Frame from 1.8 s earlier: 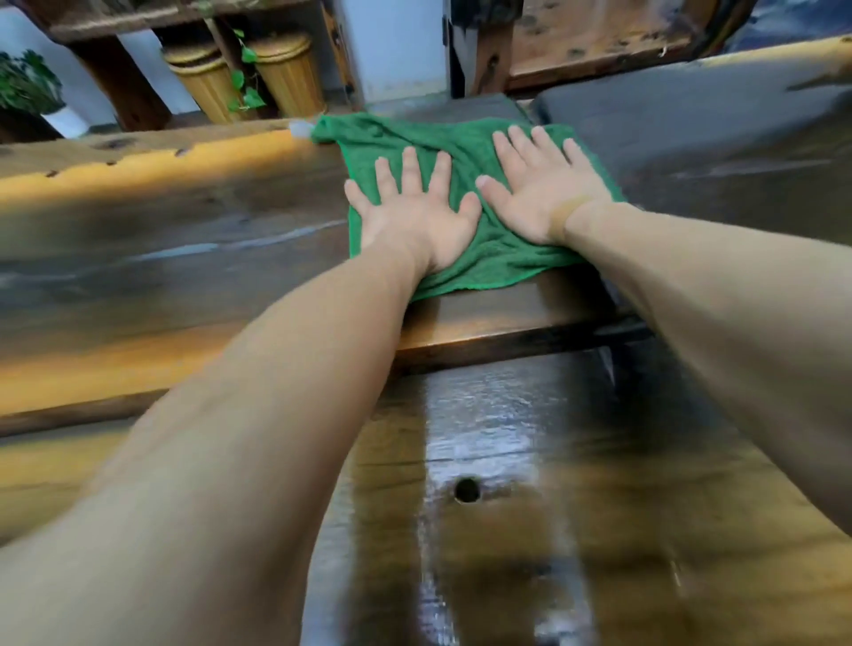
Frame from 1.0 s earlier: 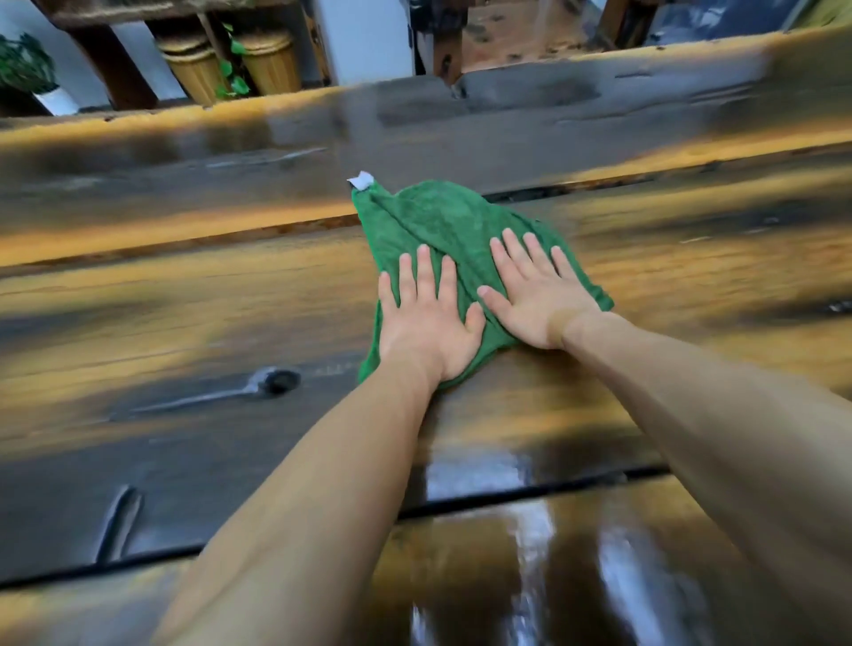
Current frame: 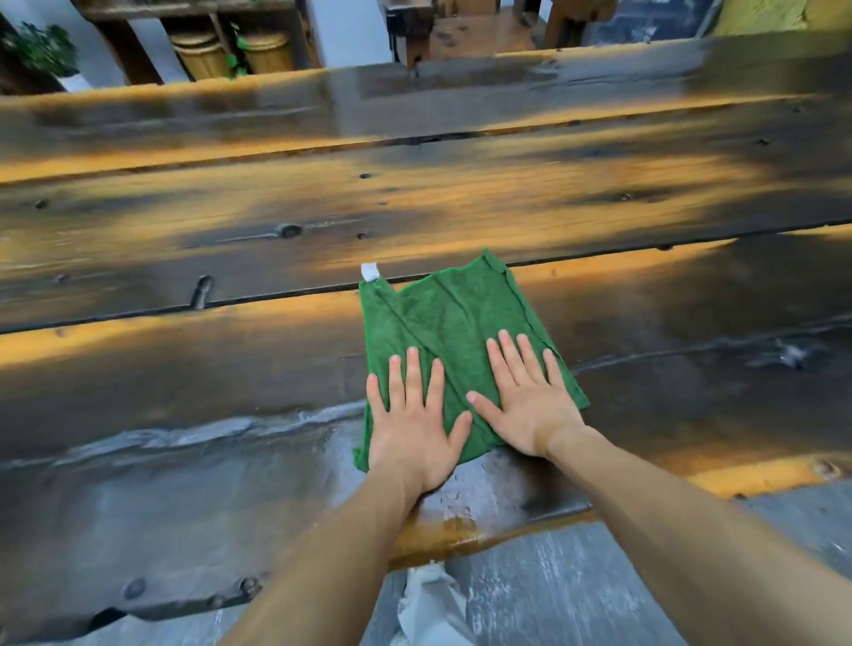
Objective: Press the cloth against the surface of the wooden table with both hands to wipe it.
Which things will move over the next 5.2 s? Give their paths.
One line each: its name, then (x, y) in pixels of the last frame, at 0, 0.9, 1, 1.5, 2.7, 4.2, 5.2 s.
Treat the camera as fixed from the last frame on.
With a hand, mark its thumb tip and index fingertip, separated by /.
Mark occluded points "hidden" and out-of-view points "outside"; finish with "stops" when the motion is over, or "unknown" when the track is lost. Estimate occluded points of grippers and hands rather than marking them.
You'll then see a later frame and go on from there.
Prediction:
green cloth: (462, 357) (494, 443) (503, 437) (534, 316) (495, 137) (522, 106) (617, 225)
left hand: (465, 408)/(432, 356) (503, 512)/(472, 457) (509, 490)/(480, 435) (536, 305)/(511, 269) (490, 113)/(472, 95) (528, 103)/(509, 86) (637, 258)/(603, 228)
right hand: (471, 390)/(493, 337) (513, 474)/(543, 432) (519, 450)/(550, 410) (538, 284)/(564, 248) (500, 105)/(511, 86) (530, 95)/(538, 80) (633, 245)/(642, 213)

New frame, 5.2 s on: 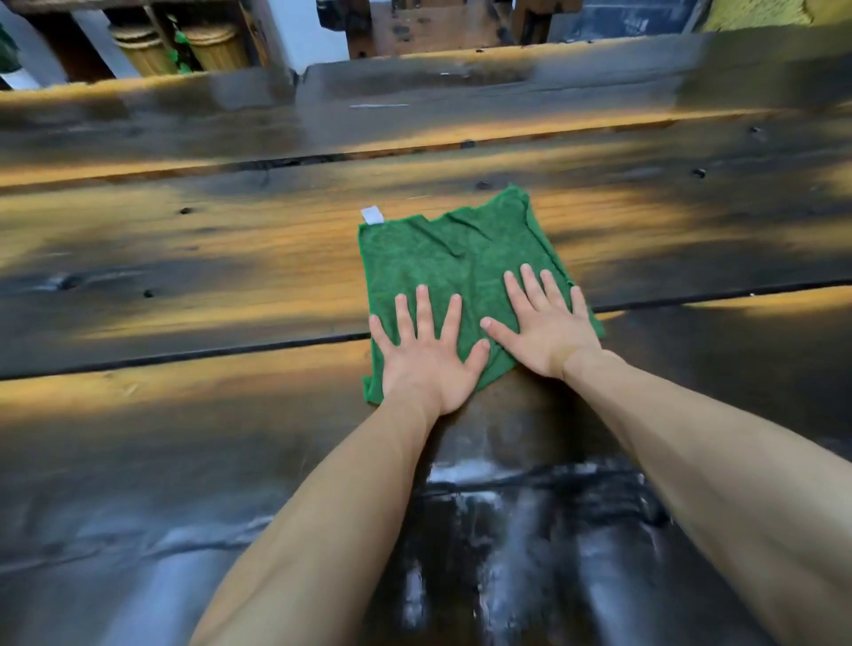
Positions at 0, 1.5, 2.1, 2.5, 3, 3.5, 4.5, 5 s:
green cloth: (469, 290) (583, 556) (558, 300) (535, 198) (514, 114) (511, 74) (577, 116) (626, 194)
left hand: (483, 339)/(452, 293) (582, 591)/(556, 523) (557, 283)/(539, 247) (533, 175)/(517, 148) (516, 91)/(499, 76) (514, 54)/(496, 43) (589, 130)/(566, 108) (647, 220)/(615, 189)
right hand: (485, 319)/(510, 272) (609, 568)/(643, 486) (567, 268)/(594, 228) (540, 165)/(560, 134) (519, 86)/(534, 62) (516, 51)/(529, 24) (590, 120)/(597, 98) (640, 206)/(647, 174)

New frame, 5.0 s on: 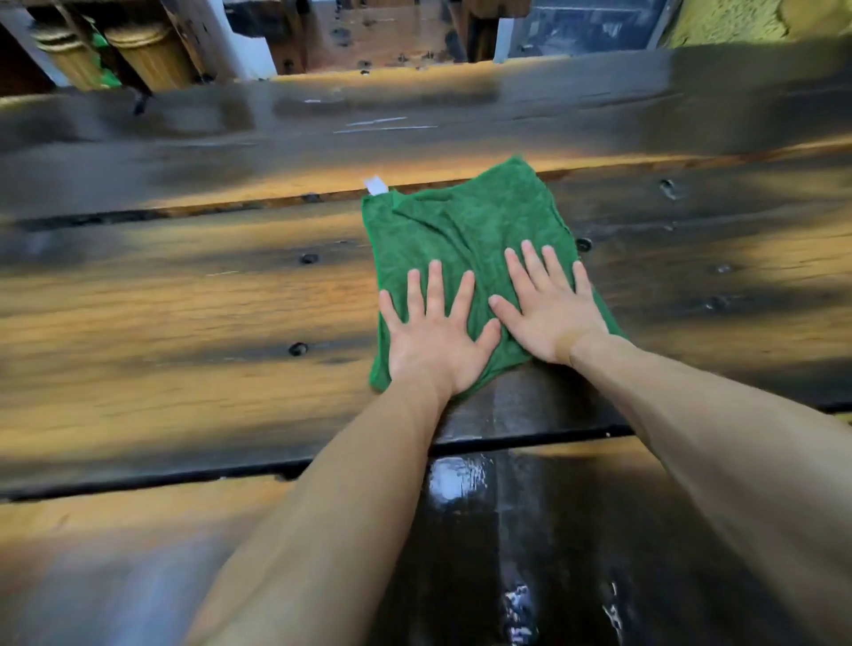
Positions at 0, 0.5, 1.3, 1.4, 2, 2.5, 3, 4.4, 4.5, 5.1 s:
green cloth: (479, 277) (532, 471) outside outside outside (648, 401) (606, 218) (601, 103) (615, 113) (705, 209)
left hand: (496, 317)/(468, 269) (559, 568)/(515, 470) outside outside outside/(677, 590) (660, 373)/(632, 318) (610, 194)/(593, 162) (609, 92)/(586, 72) (627, 109)/(605, 86) (721, 238)/(686, 201)
right hand: (494, 294)/(513, 248) (555, 527)/(576, 443) outside outside outside/(735, 567) (659, 346)/(669, 294) (618, 180)/(626, 146) (614, 86)/(618, 61) (630, 102)/(635, 74) (721, 227)/(723, 190)

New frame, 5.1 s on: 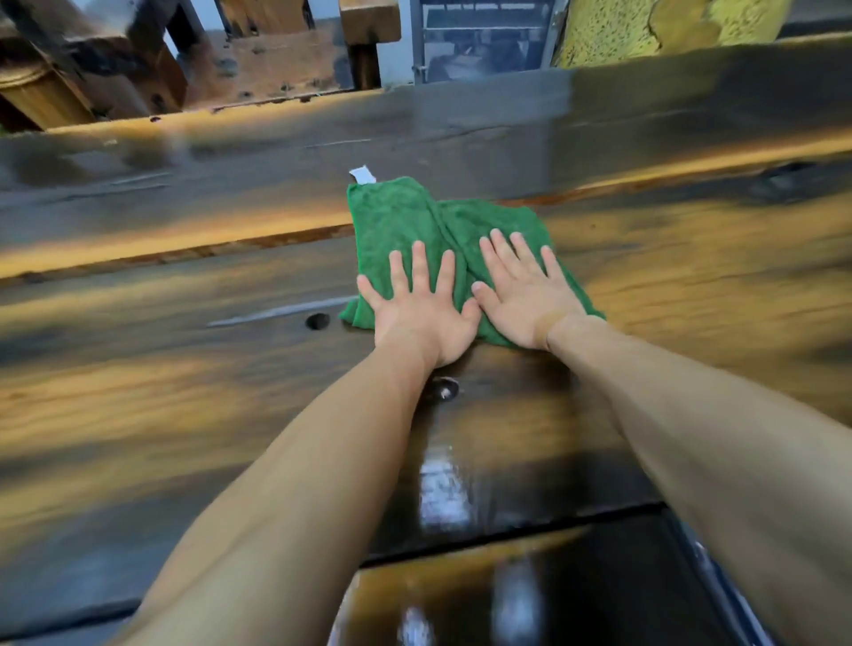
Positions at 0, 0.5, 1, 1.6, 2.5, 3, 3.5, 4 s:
green cloth: (463, 266) (526, 516) outside outside (588, 336) (534, 219) (491, 123) (488, 99)
left hand: (474, 301)/(448, 257) (548, 618)/(506, 515) outside outside (601, 312)/(565, 268) (536, 179)/(517, 149) (495, 101)/(475, 85) (487, 82)/(467, 64)
right hand: (479, 288)/(488, 243) (549, 588)/(566, 483) outside outside (594, 288)/(609, 238) (543, 167)/(556, 130) (497, 89)/(510, 60) (493, 70)/(508, 31)

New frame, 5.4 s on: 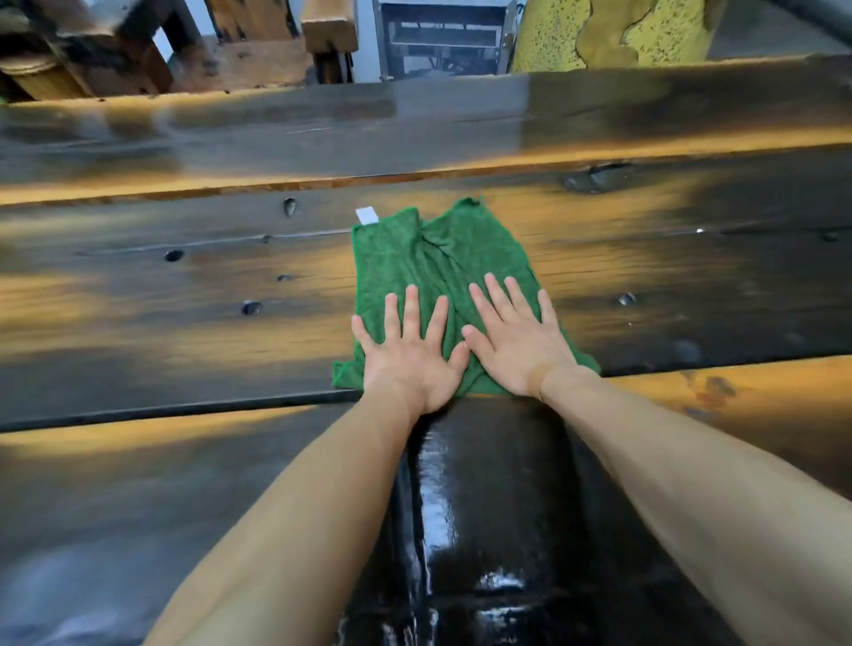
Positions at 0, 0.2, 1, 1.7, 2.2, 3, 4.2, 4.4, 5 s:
green cloth: (455, 301) (470, 373) outside outside (604, 413) (546, 189) (522, 98) (527, 103) (578, 158)
left hand: (466, 344)/(441, 300) (488, 434)/(458, 374) outside outside/(590, 622) (626, 384)/(599, 328) (557, 156)/(536, 131) (525, 84)/(504, 65) (536, 93)/(516, 74) (592, 171)/(571, 145)
right hand: (469, 330)/(478, 286) (493, 414)/(501, 354) outside outside/(659, 560) (617, 352)/(634, 302) (558, 143)/(559, 126) (527, 71)/(538, 48) (535, 84)/(543, 59) (588, 158)/(590, 135)

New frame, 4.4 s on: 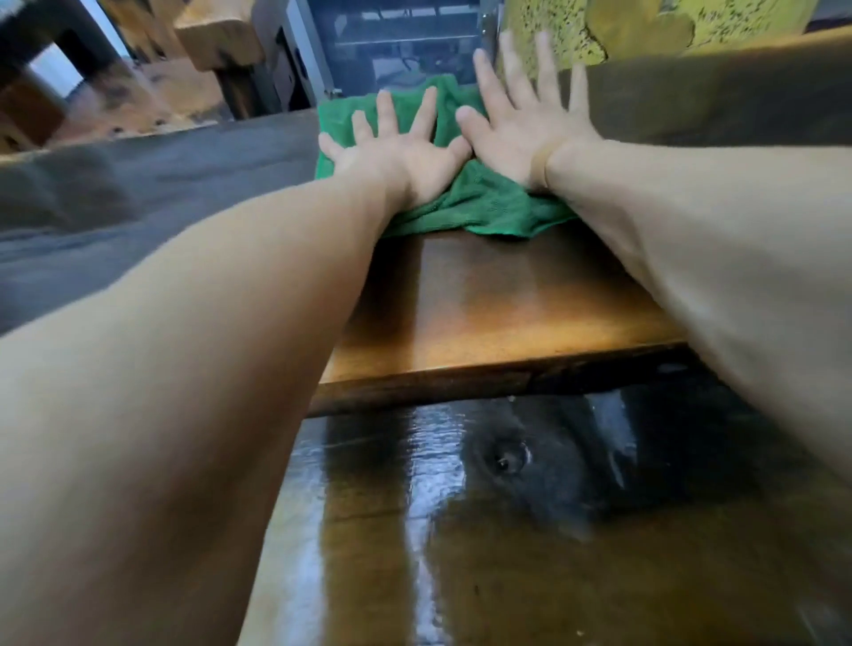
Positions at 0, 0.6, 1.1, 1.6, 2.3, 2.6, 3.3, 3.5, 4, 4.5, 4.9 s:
green cloth: (459, 153) (548, 340) outside hidden hidden hidden hidden outside outside (746, 206) (693, 124)
left hand: (467, 135)/(432, 95) (589, 399)/(531, 296) outside unknown
right hand: (466, 115)/(486, 58) (576, 353)/(585, 265) outside unknown

